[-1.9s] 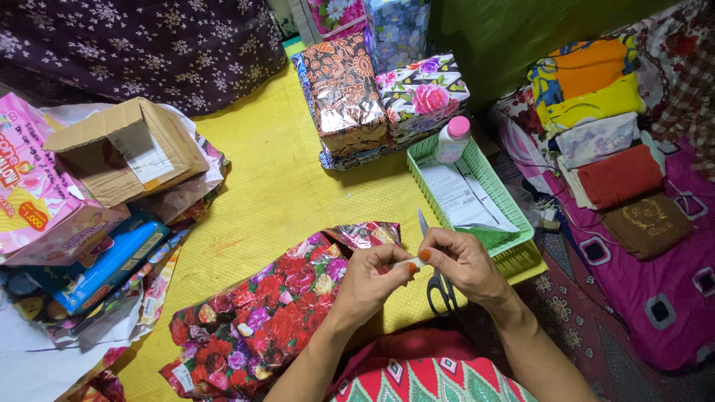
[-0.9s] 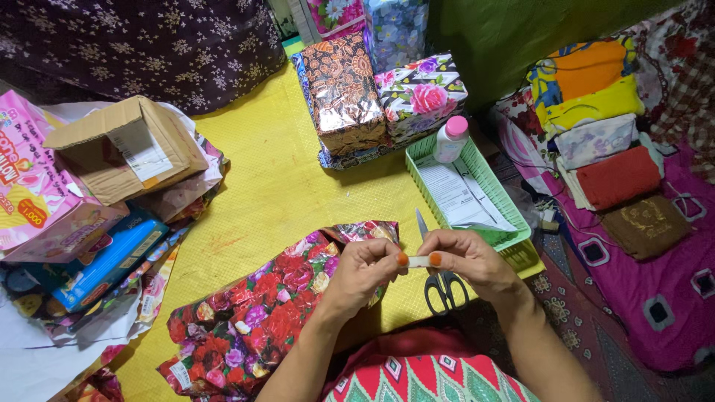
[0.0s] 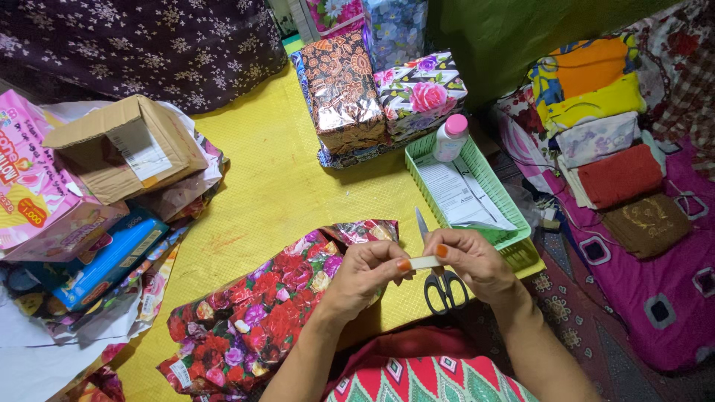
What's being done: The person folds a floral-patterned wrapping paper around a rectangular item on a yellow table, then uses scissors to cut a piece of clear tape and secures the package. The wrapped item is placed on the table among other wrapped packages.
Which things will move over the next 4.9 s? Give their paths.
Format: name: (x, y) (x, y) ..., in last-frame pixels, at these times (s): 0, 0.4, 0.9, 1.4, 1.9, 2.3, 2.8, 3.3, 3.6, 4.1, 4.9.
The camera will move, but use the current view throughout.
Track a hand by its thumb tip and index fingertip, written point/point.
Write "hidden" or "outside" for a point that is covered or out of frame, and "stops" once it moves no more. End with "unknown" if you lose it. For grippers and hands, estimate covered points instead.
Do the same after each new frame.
roll of clear tape: (422, 264) (421, 267) (423, 271) (416, 263) (415, 262) (414, 264) (411, 263) (411, 263) (410, 268) (400, 263) (411, 279)
left hand: (402, 263)/(409, 268) (398, 270)/(410, 274) (406, 272)/(402, 281) (386, 257)/(396, 266) (388, 258)/(398, 265) (394, 265)/(401, 268) (396, 261)/(398, 267) (383, 254)/(391, 262) (400, 260)/(399, 267) (370, 244)/(376, 255) (392, 275)/(404, 283)
right hand: (440, 250)/(431, 263) (445, 250)/(440, 264) (442, 257)/(440, 271) (449, 255)/(441, 265) (444, 254)/(433, 264) (433, 252)/(427, 264) (428, 258)/(422, 262) (442, 262)/(428, 266) (420, 268)/(418, 270) (431, 268)/(416, 274) (434, 278)/(418, 287)

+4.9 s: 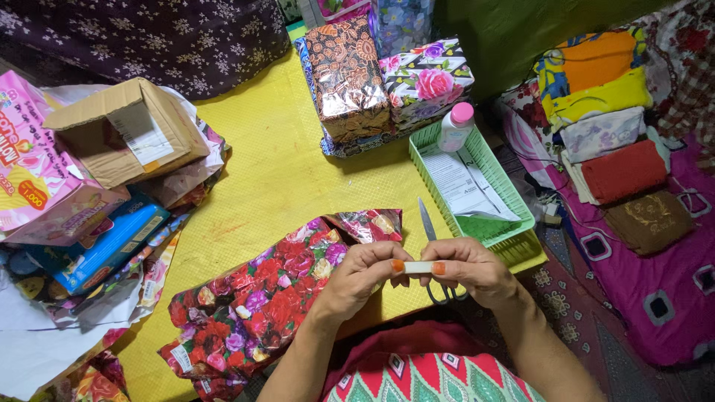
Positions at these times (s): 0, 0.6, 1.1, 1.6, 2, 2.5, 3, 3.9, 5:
roll of clear tape: (418, 268) (422, 277) (425, 269) (423, 269) (423, 270) (418, 265) (414, 268) (407, 239) (420, 256)
left hand: (398, 263)/(411, 271) (403, 281)/(413, 283) (405, 271)/(413, 276) (410, 272)/(414, 277) (405, 268)/(412, 274) (403, 260)/(403, 271) (400, 261)/(401, 272) (381, 235)/(379, 217) (399, 261)/(416, 261)
right hand: (441, 267)/(424, 276) (449, 278)/(432, 282) (449, 269)/(434, 276) (439, 264)/(433, 272) (436, 269)/(425, 278) (426, 269)/(422, 276) (432, 271)/(421, 278) (424, 263)/(411, 254) (445, 246)/(437, 254)

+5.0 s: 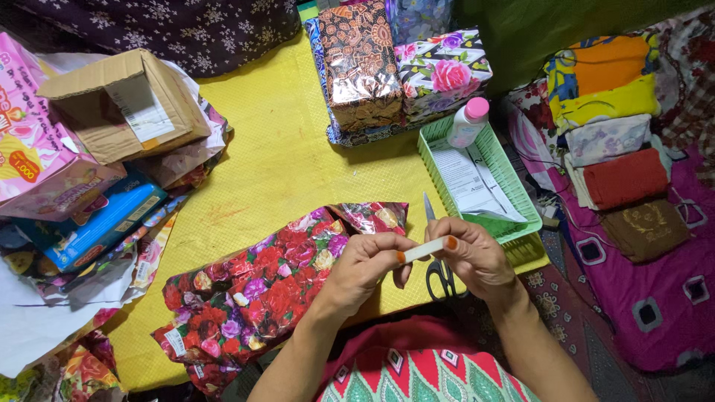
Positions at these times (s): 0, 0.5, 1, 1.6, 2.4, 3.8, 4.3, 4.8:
roll of clear tape: (422, 250) (422, 254) (422, 258) (424, 251) (424, 259) (439, 263) (427, 258) (441, 254)
left hand: (401, 253)/(418, 255) (403, 252)/(410, 261) (406, 259)/(407, 268) (404, 254)/(416, 257) (413, 259)/(412, 268) (406, 264)/(420, 274) (410, 256)/(417, 263) (410, 261)/(426, 261)
right hand: (449, 240)/(439, 249) (444, 248)/(437, 256) (446, 255)/(439, 265) (448, 244)/(442, 253) (434, 260)/(433, 267) (483, 255)/(473, 267) (443, 242)/(439, 263) (471, 223)/(472, 249)

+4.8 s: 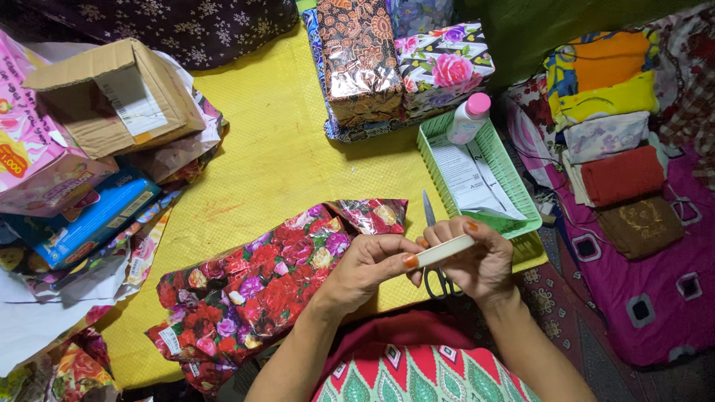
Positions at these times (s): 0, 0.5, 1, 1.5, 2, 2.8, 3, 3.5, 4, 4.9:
roll of clear tape: (441, 251) (431, 248) (434, 248) (429, 247) (432, 246) (433, 243) (432, 242) (425, 248) (436, 246) (434, 248)
left hand: (410, 258)/(426, 258) (410, 249)/(422, 253) (409, 253)/(427, 249) (407, 248)/(420, 249) (406, 250)/(423, 244) (405, 248)/(422, 239) (404, 247)/(421, 238) (406, 246)/(422, 239) (406, 251)/(425, 243) (405, 255)/(418, 249)
right hand: (473, 220)/(473, 246) (449, 226)/(447, 250) (460, 223)/(457, 247) (448, 235)/(448, 249) (461, 221)/(454, 244) (463, 219)/(459, 242) (462, 219)/(450, 238) (446, 237)/(447, 247) (470, 223)/(467, 242) (465, 226)/(461, 245)

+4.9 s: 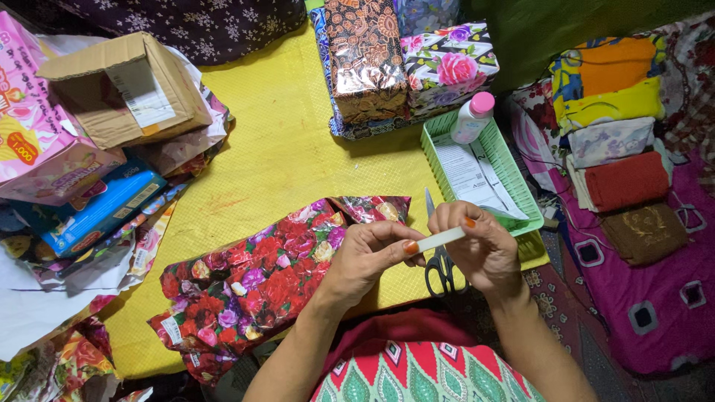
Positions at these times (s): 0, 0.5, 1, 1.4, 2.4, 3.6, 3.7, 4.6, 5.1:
roll of clear tape: (438, 240) (428, 240) (425, 239) (424, 242) (422, 246) (417, 241) (417, 241) (421, 240) (426, 245)
right hand: (470, 218)/(465, 237) (444, 225)/(445, 240) (436, 230)/(439, 242) (436, 230)/(441, 243) (434, 234)/(440, 247) (433, 229)/(440, 242) (436, 227)/(442, 240) (438, 226)/(444, 238) (434, 233)/(440, 246)

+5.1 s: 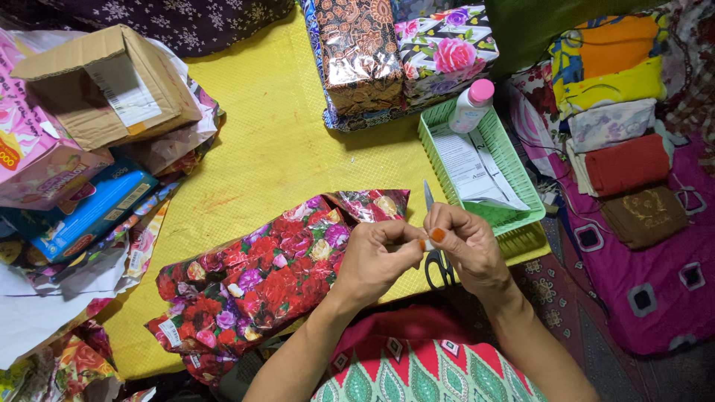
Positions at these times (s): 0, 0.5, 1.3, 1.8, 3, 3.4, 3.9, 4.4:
roll of clear tape: (428, 245) (427, 248) (427, 253) (426, 244) (424, 244) (425, 247) (406, 247) (431, 246)
left hand: (419, 244)/(427, 245) (411, 245)/(433, 243) (414, 253)/(421, 257) (405, 247)/(418, 245) (401, 240)/(416, 242) (399, 239)/(413, 244) (419, 254)/(406, 249) (394, 250)/(414, 255)
right hand: (435, 233)/(443, 246) (444, 233)/(448, 247) (442, 239)/(448, 250) (446, 226)/(448, 239) (446, 240)/(436, 243) (455, 246)/(437, 244) (434, 257)/(420, 250) (470, 227)/(460, 238)

